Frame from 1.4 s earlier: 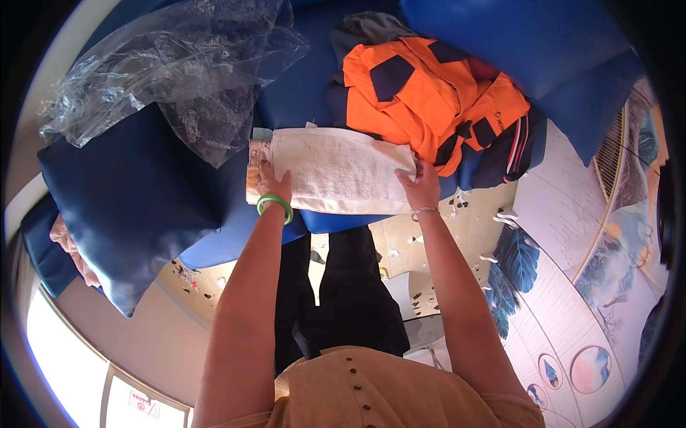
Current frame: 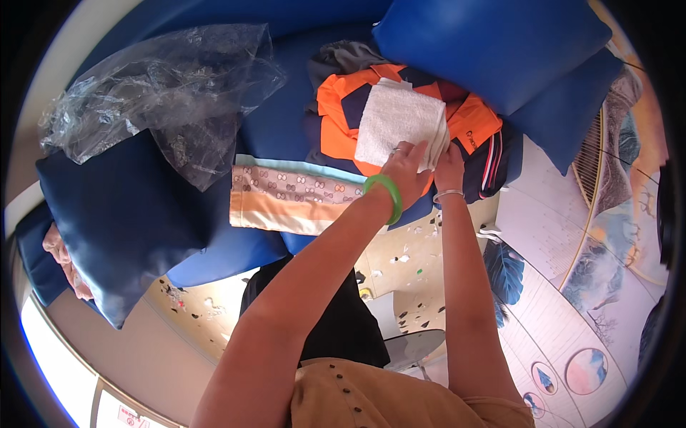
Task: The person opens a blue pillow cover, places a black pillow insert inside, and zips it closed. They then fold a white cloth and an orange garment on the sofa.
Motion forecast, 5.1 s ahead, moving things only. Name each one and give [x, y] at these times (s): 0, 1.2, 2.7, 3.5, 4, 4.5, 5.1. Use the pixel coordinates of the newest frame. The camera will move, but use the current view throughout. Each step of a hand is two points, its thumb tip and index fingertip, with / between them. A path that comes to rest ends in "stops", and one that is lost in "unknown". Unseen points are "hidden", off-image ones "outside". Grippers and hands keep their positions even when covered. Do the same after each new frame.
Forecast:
white towel: [401, 126] [399, 127] [399, 127] [288, 197] [298, 213] stops
striped patterned towel: [298, 197] [316, 198] [288, 196] [330, 205] stops
orange and navy jacket: [359, 112] [359, 112] [359, 112] [359, 112] [439, 107] [644, 266] hidden
left hand: [424, 171]/[424, 140] [251, 206]/[247, 198] [277, 220]/[265, 194] [272, 226]/[254, 207] [340, 153]/[318, 113] [476, 149]/[480, 138] unknown
right hand: [439, 143]/[442, 140] [417, 195]/[420, 192] [386, 191]/[401, 189] [310, 222]/[318, 211] [393, 138]/[404, 140] [473, 182]/[488, 149] unknown

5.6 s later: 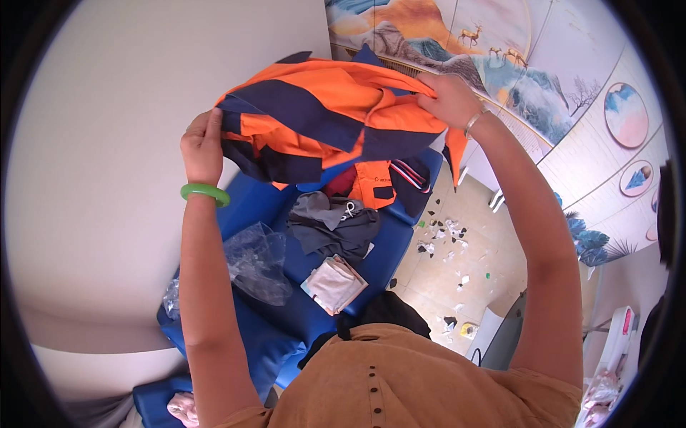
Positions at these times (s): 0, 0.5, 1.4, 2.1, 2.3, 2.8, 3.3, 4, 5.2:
orange and navy jacket: [327, 116] [371, 157] [349, 116] [390, 166] [365, 177] [410, 181] [449, 163] [413, 179] [387, 150]
left hand: [215, 110]/[220, 112] [344, 126]/[337, 104] [223, 106]/[230, 102] [357, 171]/[363, 162] [301, 104]/[327, 102] [356, 115]/[362, 107] [388, 200]/[363, 167] [364, 149]/[378, 144] [320, 95]/[326, 88]
right hand: [419, 91]/[422, 86] [336, 34]/[322, 45] [469, 72]/[469, 75] [377, 122]/[394, 123] [377, 135]/[371, 148] [424, 98]/[405, 98] [390, 105]/[385, 134] [405, 164]/[419, 133] [448, 159]/[448, 135]

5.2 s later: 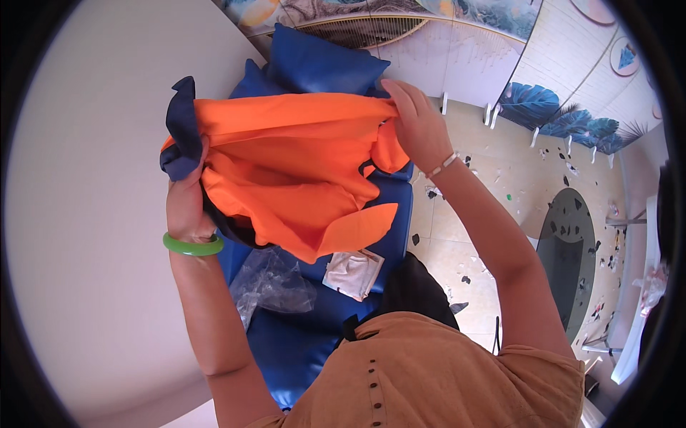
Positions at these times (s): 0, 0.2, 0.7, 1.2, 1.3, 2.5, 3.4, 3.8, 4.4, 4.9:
orange and navy jacket: [289, 166] [272, 177] [252, 197] [244, 215] [248, 213] [372, 365] [345, 304] [351, 228] [362, 252] [325, 250]
left hand: [202, 140]/[211, 123] [183, 150]/[196, 132] [164, 167]/[173, 144] [158, 184]/[165, 162] [158, 189]/[162, 171] [267, 301]/[274, 281] [280, 270]/[295, 260] [322, 286]/[328, 272] [346, 311]/[349, 284] [307, 293]/[300, 269]
right hand: [399, 115]/[384, 89] [379, 170]/[350, 160] [349, 231]/[328, 223] [319, 273]/[324, 261] [326, 255]/[335, 248] [503, 308]/[529, 285] [362, 311]/[357, 308] [368, 260]/[358, 251] [363, 238]/[347, 235] [419, 202]/[411, 209]

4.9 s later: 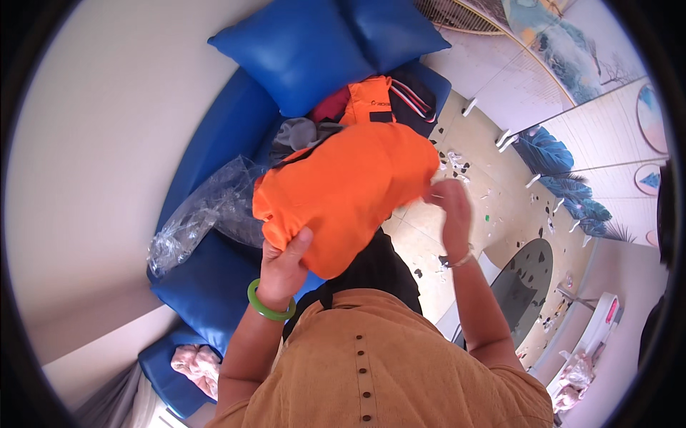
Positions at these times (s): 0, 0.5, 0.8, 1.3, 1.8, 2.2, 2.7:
orange and navy jacket: [343, 193] [343, 202] [323, 199] [356, 313] [360, 294] [352, 261] [340, 290]
left hand: [303, 235]/[304, 204] [255, 204]/[278, 179] [316, 261]/[324, 238] [317, 359]/[322, 336] [328, 318]/[330, 283] [311, 260]/[322, 262] [298, 278]/[294, 278]
right hand: [448, 185]/[436, 188] [422, 156]/[425, 157] [430, 139]/[423, 121] [322, 307]/[312, 315] [344, 272]/[325, 260] [396, 231]/[373, 236] [341, 275]/[336, 271]

